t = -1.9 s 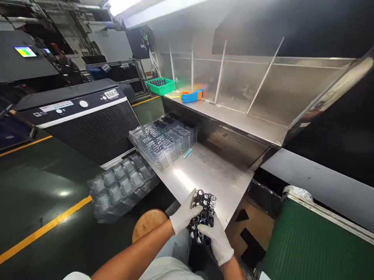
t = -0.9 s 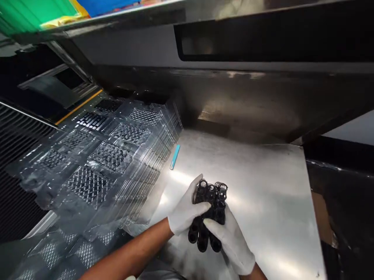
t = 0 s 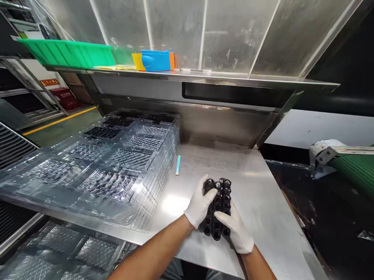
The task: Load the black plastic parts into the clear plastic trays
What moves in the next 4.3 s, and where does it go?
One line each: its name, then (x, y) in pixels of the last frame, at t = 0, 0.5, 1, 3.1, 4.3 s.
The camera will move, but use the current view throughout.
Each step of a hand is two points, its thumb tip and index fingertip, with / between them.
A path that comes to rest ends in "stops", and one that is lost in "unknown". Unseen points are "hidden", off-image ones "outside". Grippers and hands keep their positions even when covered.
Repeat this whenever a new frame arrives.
black plastic parts bunch: (216, 208) (223, 205) (223, 202) (227, 197) (240, 207)
left hand: (216, 187)/(208, 175) (222, 211)/(218, 177) (221, 203)/(222, 189) (82, 139)/(62, 141) (200, 193)/(192, 189)
right hand: (216, 209)/(215, 191) (227, 201)/(220, 191) (227, 201)/(222, 190) (228, 202)/(217, 192) (244, 210)/(225, 194)

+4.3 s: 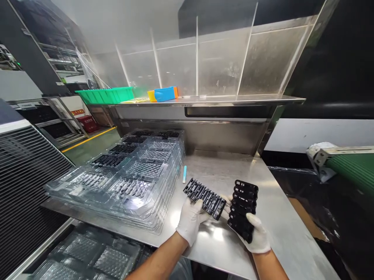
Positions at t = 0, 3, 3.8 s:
black plastic parts bunch: (243, 210) (219, 201) (212, 205)
black ribbed plastic part: (205, 198) (92, 175) (90, 176)
left hand: (204, 197)/(198, 196) (72, 187)/(101, 172) (183, 215)/(185, 195)
right hand: (246, 212)/(229, 199) (213, 210)/(215, 199) (212, 213)/(217, 197)

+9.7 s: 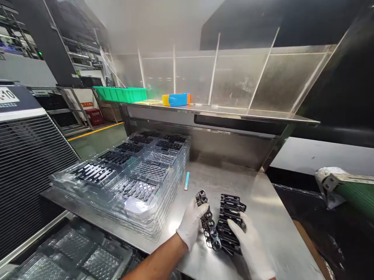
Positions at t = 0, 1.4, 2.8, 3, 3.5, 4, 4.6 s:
black ribbed plastic part: (207, 221) (259, 180) (236, 186) (236, 180) (214, 185) (185, 168) (161, 155)
black plastic parts bunch: (231, 224) (280, 194) (257, 235) (262, 230) (265, 213) (255, 227) (263, 220)
left hand: (210, 203)/(205, 203) (251, 166)/(245, 171) (241, 194)/(235, 178) (235, 196)/(228, 163) (213, 176)/(200, 176) unknown
right hand: (231, 217)/(229, 212) (271, 210)/(270, 200) (252, 230)/(257, 232) (259, 212)/(258, 218) (240, 206)/(232, 205) (249, 239)/(262, 226) (257, 213)/(255, 197)

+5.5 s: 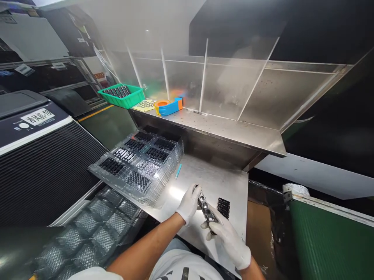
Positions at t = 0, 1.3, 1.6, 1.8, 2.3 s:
black ribbed plastic part: (206, 210) (144, 165) (147, 166) stops
black plastic parts bunch: (223, 210) (222, 210) (216, 204) (210, 199) (209, 199)
left hand: (202, 184)/(201, 190) (138, 159)/(134, 157) (146, 163)/(143, 161) (179, 179)/(178, 171) (198, 191)/(190, 177)
right hand: (210, 221)/(202, 203) (215, 221)/(226, 218) (212, 217)/(216, 212) (211, 212)/(212, 202) (213, 212)/(219, 196)

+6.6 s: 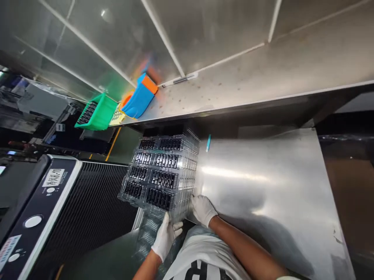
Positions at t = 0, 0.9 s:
right hand: (194, 208)/(190, 198) (187, 198)/(185, 190)

